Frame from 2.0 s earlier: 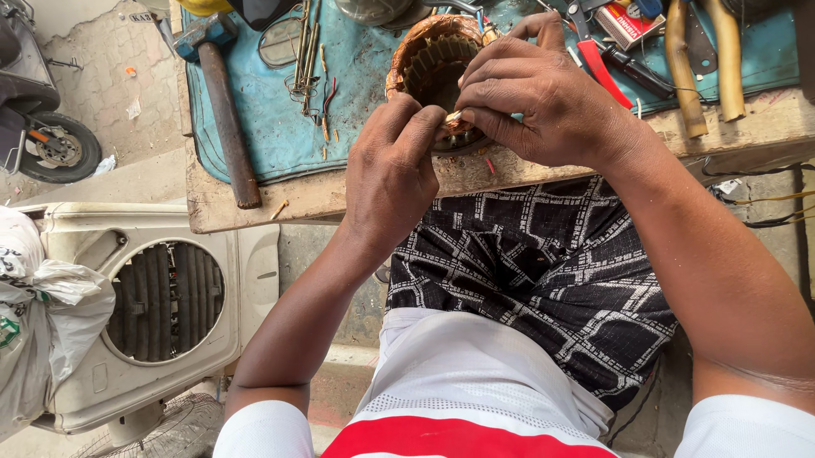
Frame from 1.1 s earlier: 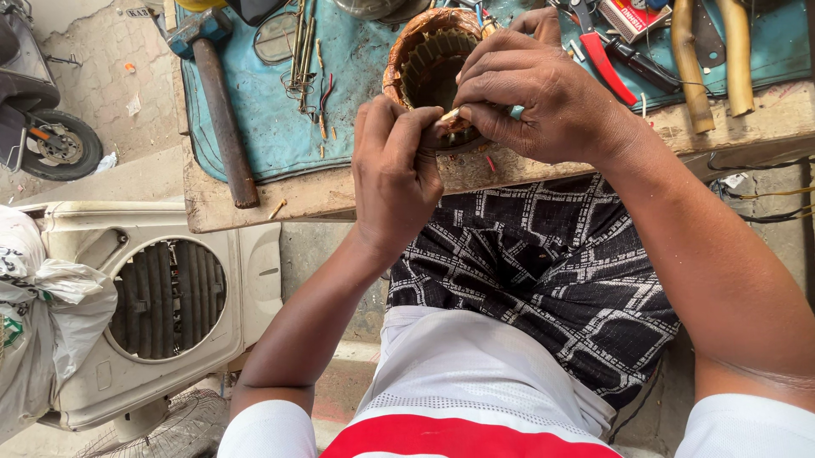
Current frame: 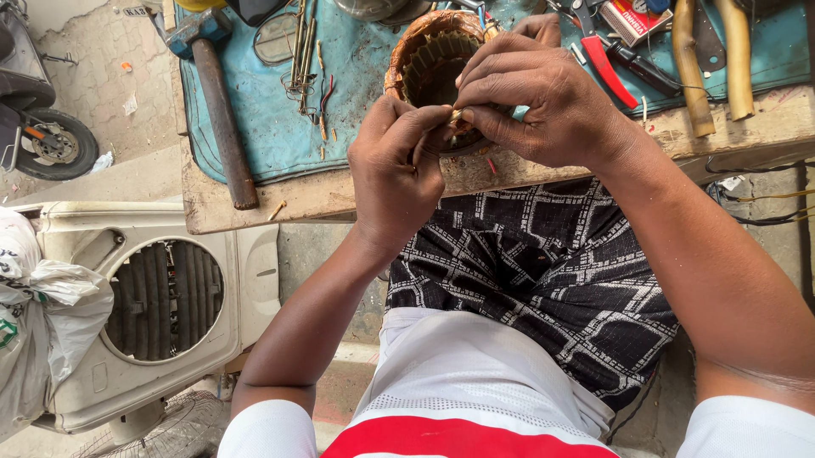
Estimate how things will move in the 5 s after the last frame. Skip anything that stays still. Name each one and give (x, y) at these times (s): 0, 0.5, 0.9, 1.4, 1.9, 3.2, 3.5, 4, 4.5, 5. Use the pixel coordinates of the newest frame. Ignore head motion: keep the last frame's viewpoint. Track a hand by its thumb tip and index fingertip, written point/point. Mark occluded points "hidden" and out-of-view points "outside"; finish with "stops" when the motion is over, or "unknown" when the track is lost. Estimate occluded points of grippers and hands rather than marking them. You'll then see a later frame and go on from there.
copper-wound motor stator with lead wires: (443, 76) (445, 71) (454, 74) stops
left hand: (448, 124)/(447, 108) (441, 138)/(447, 107) (452, 133)/(463, 103) (465, 145)/(469, 111) (470, 129)/(472, 106) (468, 135)/(481, 105) (458, 145)/(450, 92) (465, 135)/(467, 114) (465, 137)/(462, 118) (465, 140)/(458, 128)
right hand: (464, 125)/(465, 113) (480, 117)/(467, 101) (492, 110)/(482, 98) (494, 104)/(484, 90) (520, 111)/(493, 85) (496, 114)/(488, 107) (497, 110)/(486, 96) (539, 97)/(518, 72) (517, 104)/(517, 88) (505, 114)/(504, 104)

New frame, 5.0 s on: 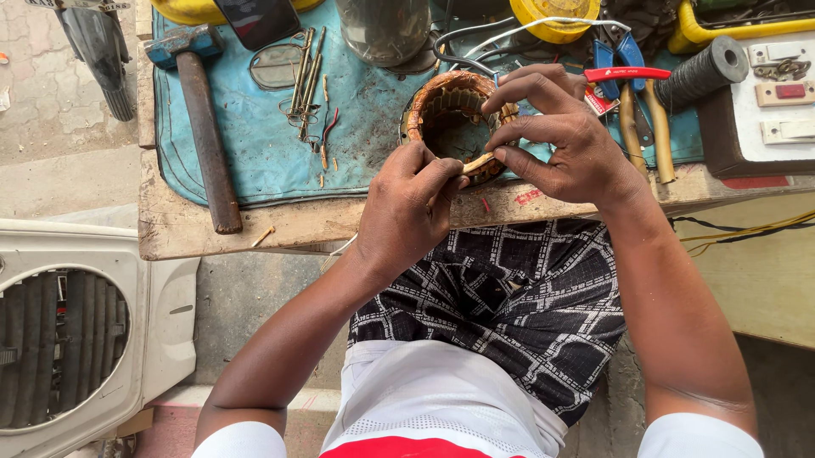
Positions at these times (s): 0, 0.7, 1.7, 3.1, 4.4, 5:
left hand: (461, 182)/(458, 171) (456, 183)/(461, 166) (450, 181)/(451, 172) (445, 191)/(461, 163) (440, 203)/(474, 151) (438, 197)/(469, 155)
right hand: (494, 163)/(495, 155) (501, 150)/(491, 144) (464, 179)/(460, 169) (477, 175)/(468, 158) (478, 161)/(476, 150) (488, 165)/(482, 155)

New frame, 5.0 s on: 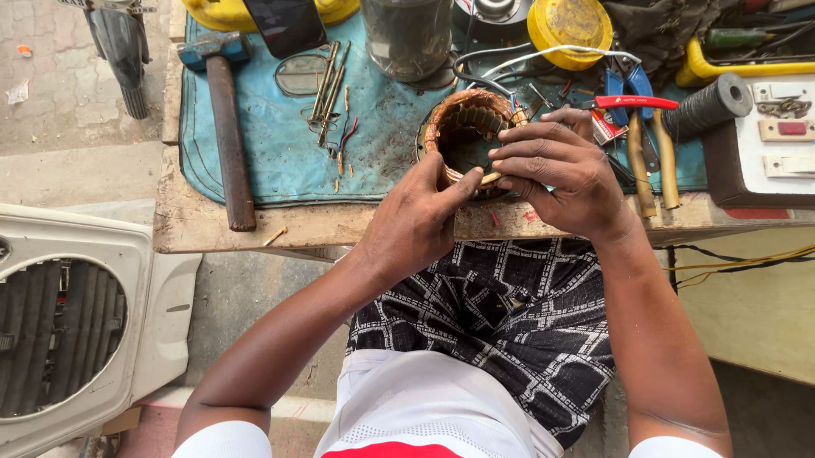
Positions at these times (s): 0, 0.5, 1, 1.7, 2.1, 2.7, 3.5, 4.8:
left hand: (448, 210)/(481, 171) (476, 198)/(489, 175) (477, 198)/(488, 184) (469, 197)/(492, 181) (467, 199)/(488, 182) (465, 208)/(487, 187) stops
right hand: (499, 181)/(494, 171) (497, 181)/(495, 176) (503, 183)/(497, 171) (576, 160)/(579, 139) (517, 169)/(523, 154) (518, 161)/(505, 165) (524, 159)/(510, 168) (494, 196)/(492, 175)

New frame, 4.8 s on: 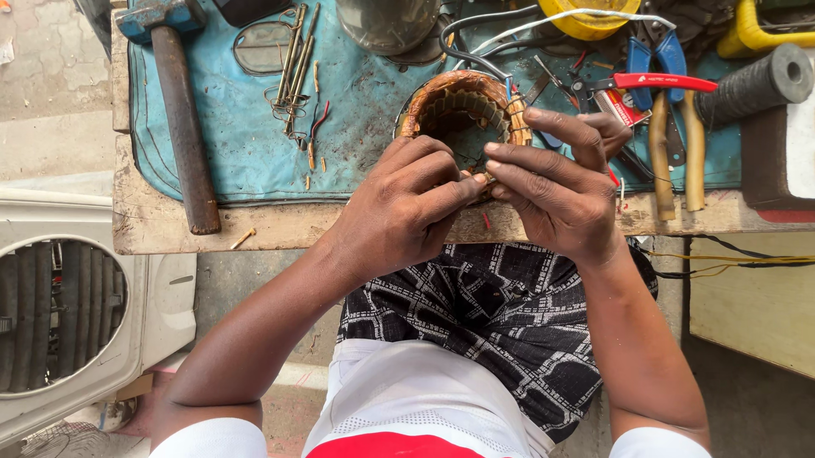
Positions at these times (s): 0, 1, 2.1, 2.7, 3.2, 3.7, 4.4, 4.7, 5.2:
thin grey binding thread: hidden hidden hidden hidden hidden (771, 221) (560, 314) (483, 348) (489, 350)
left hand: (456, 207)/(483, 184) (473, 173)/(483, 158) (349, 278)/(343, 265) (460, 327)/(470, 308) (678, 237)/(748, 210) (703, 194)/(699, 178) (415, 400)/(451, 386) (458, 392)/(476, 376) (455, 367)/(437, 361)
right hand: (487, 194)/(485, 168) (536, 164)/(547, 137) (676, 236)/(691, 226) (681, 231)/(693, 229) (744, 264)/(758, 260) outside (759, 253)/outside (472, 410)/(505, 374) (531, 348)/(543, 343)

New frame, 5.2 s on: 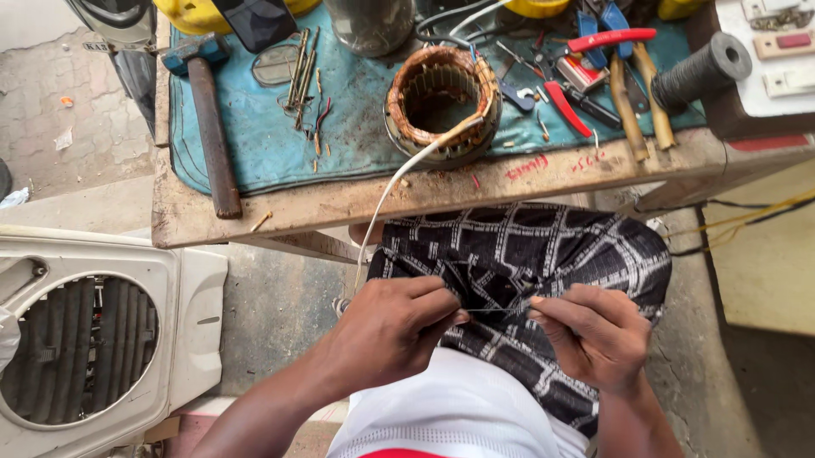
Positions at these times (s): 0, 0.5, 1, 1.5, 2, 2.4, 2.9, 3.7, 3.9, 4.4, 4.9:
thin grey binding thread: (494, 309) hidden hidden hidden (493, 311) (490, 309) (476, 282) (488, 169) (482, 170) (473, 166) (474, 162)
left hand: (461, 323)/(443, 319) (337, 219)/(297, 188) (343, 260)/(293, 224) (347, 245)/(297, 205) (448, 316)/(476, 283) (443, 322)/(452, 308) (440, 307)/(455, 279) (391, 139)/(379, 135) (420, 126)/(412, 117) (440, 134)/(439, 127) (433, 111)/(439, 107)
right hand: (537, 309)/(546, 299) (585, 285)/(590, 284) (573, 312)/(571, 306) (572, 285)/(578, 282) (516, 323)/(526, 314) (518, 321)/(526, 291) (490, 292)/(495, 283) (510, 195)/(516, 193) (499, 192)/(504, 189) (481, 179)/(488, 174) (482, 175)/(488, 167)

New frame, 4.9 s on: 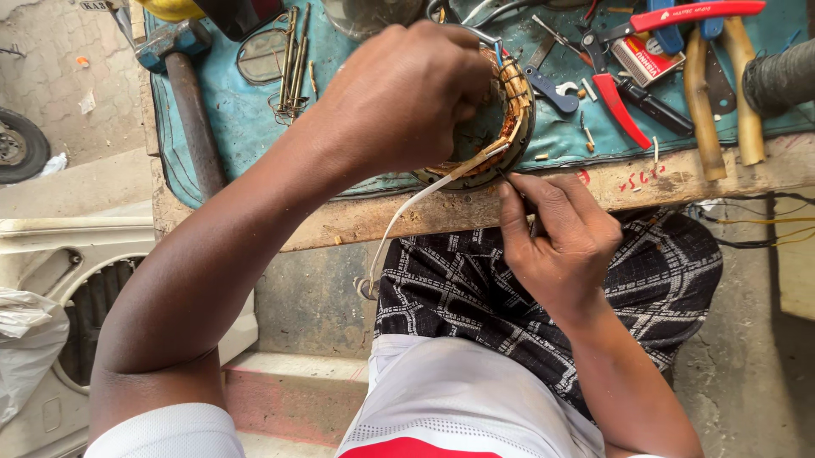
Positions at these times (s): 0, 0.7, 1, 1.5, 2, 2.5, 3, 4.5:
thin grey binding thread: (499, 172) (518, 141) hidden hidden hidden (512, 131) hidden (508, 134)
left hand: (450, 110)/(457, 105) (516, 139)/(505, 124) (513, 138)/(503, 123) (499, 136)/(482, 102) (501, 136)/(495, 123) (514, 190)/(495, 178) (505, 164)/(505, 151) (466, 108)/(468, 85)
right hand: (509, 186)/(516, 177) (552, 150)/(538, 147) (522, 126)/(530, 121) (564, 143)/(535, 136) (527, 126)/(554, 137) (516, 83)/(535, 88) (533, 141)/(522, 133) (534, 135)/(528, 121)

